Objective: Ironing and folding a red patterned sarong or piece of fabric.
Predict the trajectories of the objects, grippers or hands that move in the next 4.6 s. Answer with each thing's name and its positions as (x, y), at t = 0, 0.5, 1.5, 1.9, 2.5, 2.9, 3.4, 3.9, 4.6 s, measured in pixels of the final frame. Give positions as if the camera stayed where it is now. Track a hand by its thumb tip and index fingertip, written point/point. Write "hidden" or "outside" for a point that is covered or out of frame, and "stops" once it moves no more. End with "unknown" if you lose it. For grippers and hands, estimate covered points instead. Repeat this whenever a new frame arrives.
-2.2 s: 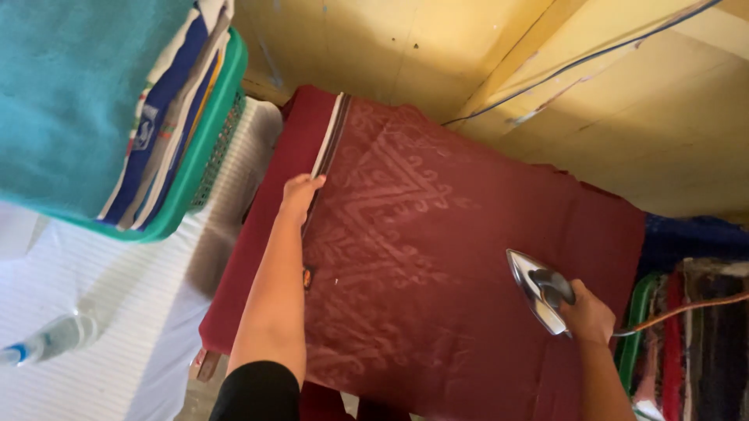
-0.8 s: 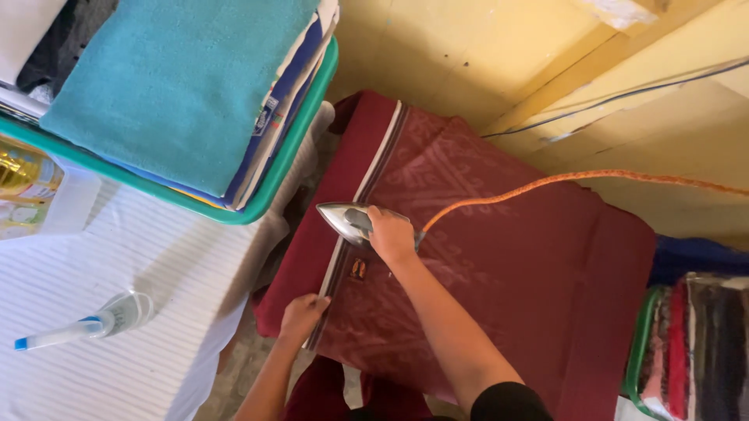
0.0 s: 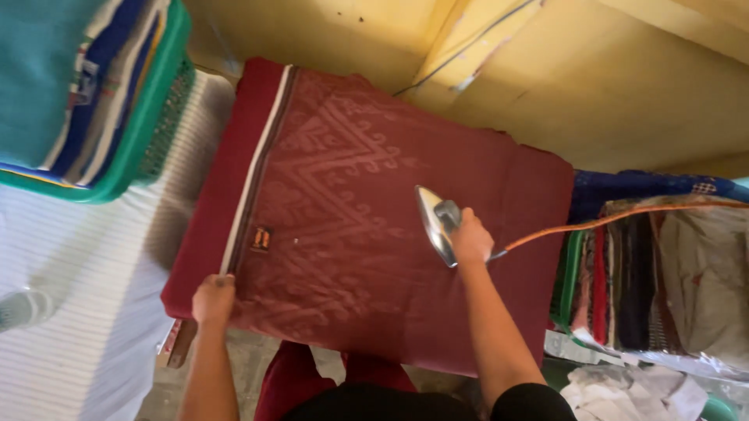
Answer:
silver clothes iron with orange cord: (442, 225) (483, 261) (251, 219) (374, 240) (486, 292) (388, 278) (262, 267) (256, 278) (470, 311)
left hand: (230, 275)/(223, 280) (226, 287)/(222, 288) (231, 293)/(231, 292) (236, 289)/(234, 289) (222, 303)/(210, 297) (226, 301)/(219, 298) (217, 316)/(211, 312) (229, 326)/(224, 318) (223, 310)/(219, 312)
right hand: (457, 225)/(465, 220) (495, 259)/(506, 259) (270, 221)/(264, 206) (390, 243)/(395, 231) (500, 296)/(509, 293) (401, 282)/(406, 268) (276, 270)/(277, 258) (272, 284)/(271, 271) (483, 317)/(495, 310)

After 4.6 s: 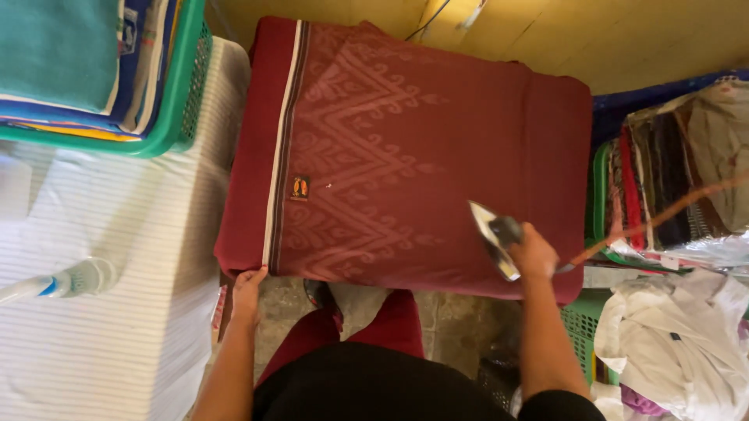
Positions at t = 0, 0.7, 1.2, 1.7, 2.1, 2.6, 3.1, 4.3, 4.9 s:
silver clothes iron with orange cord: (499, 239) (387, 244) (278, 241) (275, 205) (278, 202) (299, 129) (291, 218) (349, 235) (351, 124)
left hand: (265, 267)/(261, 272) (267, 271)/(267, 270) (268, 271)/(269, 274) (264, 271)/(263, 274) (282, 260)/(247, 232) (282, 261)/(254, 233) (259, 245)/(231, 230) (305, 191)/(307, 192) (227, 280)/(223, 285)
right hand: (513, 242)/(522, 234) (404, 245)/(403, 234) (295, 237)/(292, 230) (294, 207)/(289, 191) (297, 201)/(293, 191) (307, 124)/(314, 110) (310, 223)/(301, 210) (364, 240)/(359, 234) (356, 122)/(370, 107)

